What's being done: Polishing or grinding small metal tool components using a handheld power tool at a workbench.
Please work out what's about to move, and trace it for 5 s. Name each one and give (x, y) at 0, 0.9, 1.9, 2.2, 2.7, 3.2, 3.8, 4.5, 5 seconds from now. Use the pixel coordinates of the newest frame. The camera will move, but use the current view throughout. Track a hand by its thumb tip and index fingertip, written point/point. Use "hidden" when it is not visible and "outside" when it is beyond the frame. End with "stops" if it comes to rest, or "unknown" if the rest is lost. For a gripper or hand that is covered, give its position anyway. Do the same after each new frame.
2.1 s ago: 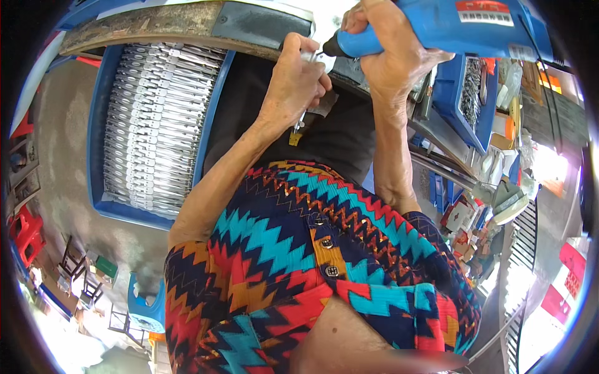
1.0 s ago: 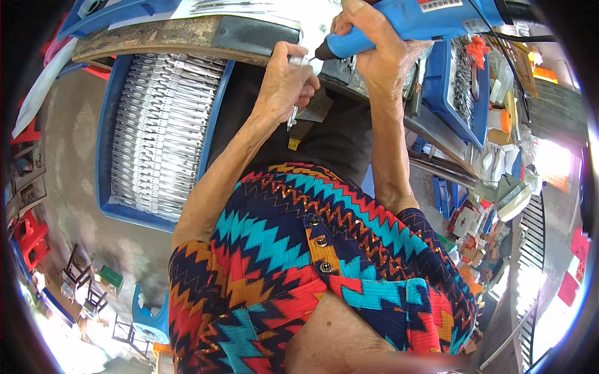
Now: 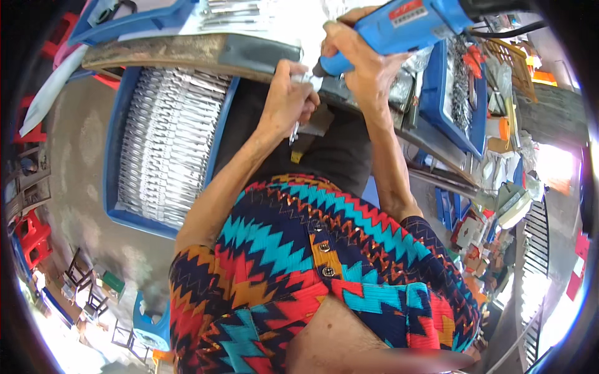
blue handheld power tool: (398, 28) (400, 60) (404, 82) (407, 68) (416, 50) (427, 52) (418, 46) (395, 30) hidden
slim metal tool component: (299, 108) outside hidden hidden hidden hidden hidden hidden hidden
slim metal tool component: hidden hidden hidden outside (280, 85) (303, 112) stops
left hand: (314, 87)/(304, 74) outside outside outside (296, 42)/(293, 40) (317, 87)/(308, 72) stops
right hand: (329, 30)/(336, 25) (332, 51)/(356, 36) (337, 65)/(356, 47) (333, 55)/(357, 38) (356, 35)/(367, 27) (367, 32)/(381, 26) (359, 30)/(375, 21) (337, 24)/(349, 21) unknown

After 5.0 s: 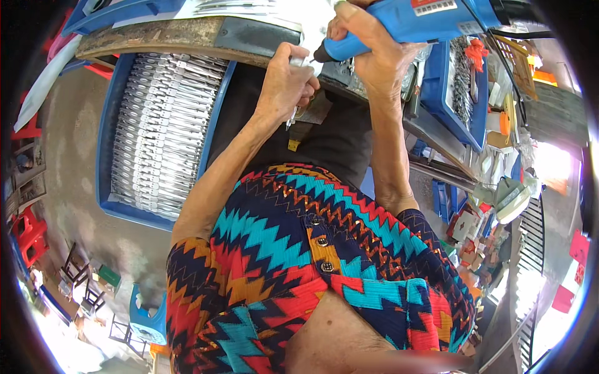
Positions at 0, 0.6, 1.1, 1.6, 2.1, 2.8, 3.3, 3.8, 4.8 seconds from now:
blue handheld power tool: hidden hidden (410, 16) (416, 31) (407, 43) (413, 66) (418, 62) (418, 55) (433, 41)
slim metal tool component: (298, 93) (297, 95) (297, 91) (295, 94) outside hidden hidden hidden hidden
slim metal tool component: hidden hidden hidden hidden hidden hidden outside outside (298, 95)
left hand: (313, 69)/(307, 57) (312, 72)/(306, 57) (314, 69)/(307, 54) (309, 65)/(303, 53) outside outside outside outside (313, 72)/(306, 59)

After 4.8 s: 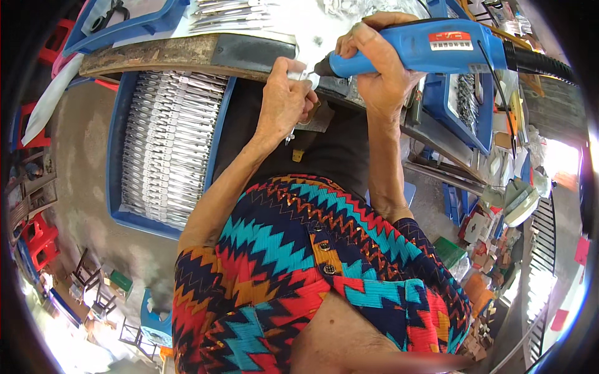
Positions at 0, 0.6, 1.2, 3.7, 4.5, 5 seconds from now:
blue handheld power tool: (426, 48) (411, 34) (395, 22) (403, 50) (404, 70) (412, 70)
slim metal tool component: (298, 108) (297, 108) (297, 107) outside hidden hidden
left hand: (311, 84)/(304, 71) (311, 83)/(305, 73) (310, 84)/(304, 74) outside outside outside
right hand: (365, 34)/(373, 17) (346, 24)/(354, 17) (321, 30)/(319, 26) (334, 42)/(357, 30) (331, 59)/(353, 41) (337, 58)/(355, 38)

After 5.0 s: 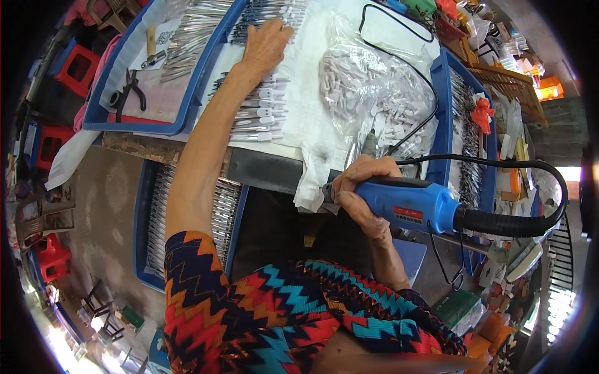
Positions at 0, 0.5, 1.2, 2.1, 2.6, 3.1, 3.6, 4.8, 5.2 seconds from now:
blue handheld power tool: (402, 203) (405, 180) (403, 182) (405, 187) (401, 185) (377, 166) (404, 180) (403, 165) (408, 178)
left hand: (281, 38)/(286, 34) (264, 48)/(261, 44) (319, 197)/(313, 176) (319, 192)/(312, 177) (318, 192)/(311, 177) (319, 190)/(312, 178) (318, 193)/(312, 176) stops
right hand: (337, 192)/(353, 176) (337, 174)/(355, 160) (341, 179)/(351, 166) (346, 178)/(362, 161) (343, 176)/(358, 160) (314, 164)/(328, 163) (341, 173)/(353, 163) (335, 163)/(344, 157) (347, 174)/(355, 166)

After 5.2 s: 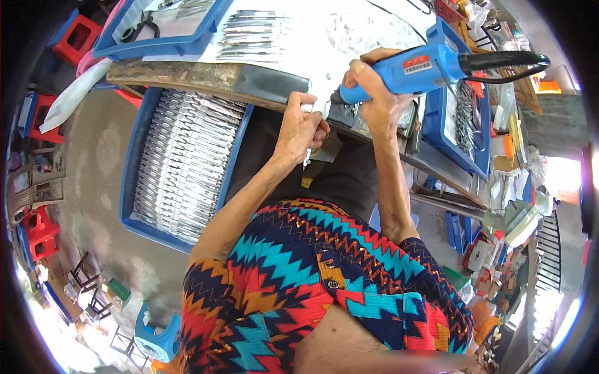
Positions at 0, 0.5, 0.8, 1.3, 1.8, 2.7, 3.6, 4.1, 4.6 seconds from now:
blue handheld power tool: (409, 71) (405, 80) (398, 92) (399, 100) (403, 98) (400, 68) (417, 71) (409, 70) (401, 67)
slim metal tool component: (313, 136) (282, 28) (261, 15) hidden hidden hidden hidden hidden hidden
slim metal tool component: hidden hidden hidden hidden hidden (292, 135) (307, 136) stops
left hand: (322, 115)/(314, 102) (288, 28)/(288, 22) (279, 16)/(286, 14) outside outside (308, 110)/(310, 96) (321, 115)/(315, 100) stops
right hand: (354, 64)/(361, 63) (345, 73)/(363, 64) (341, 83)/(362, 71) (342, 89)/(359, 75) (346, 87)/(357, 73) (339, 69)/(349, 64) (361, 60)/(376, 54) (356, 62)/(370, 54) (336, 63)/(347, 60)

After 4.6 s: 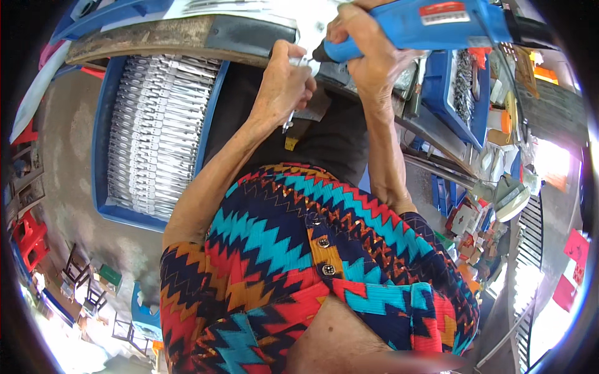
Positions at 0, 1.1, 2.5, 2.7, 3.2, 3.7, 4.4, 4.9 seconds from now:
blue handheld power tool: (423, 24) (427, 19) (415, 31) (413, 39) (412, 54) (414, 65) (429, 66) (426, 64)
slim metal tool component: (295, 96) (296, 94) (295, 94) (275, 55) outside hidden hidden hidden
left hand: (311, 66)/(302, 54) (310, 72)/(302, 55) (310, 67)/(301, 54) (292, 24)/(290, 14) outside outside outside outside
right hand: (339, 9)/(353, 7) (351, 0)/outside (348, 19)/(363, 10) (341, 26)/(362, 13) (336, 38)/(366, 22) (345, 47)/(367, 31) (354, 46)/(374, 27) (358, 48)/(372, 26)

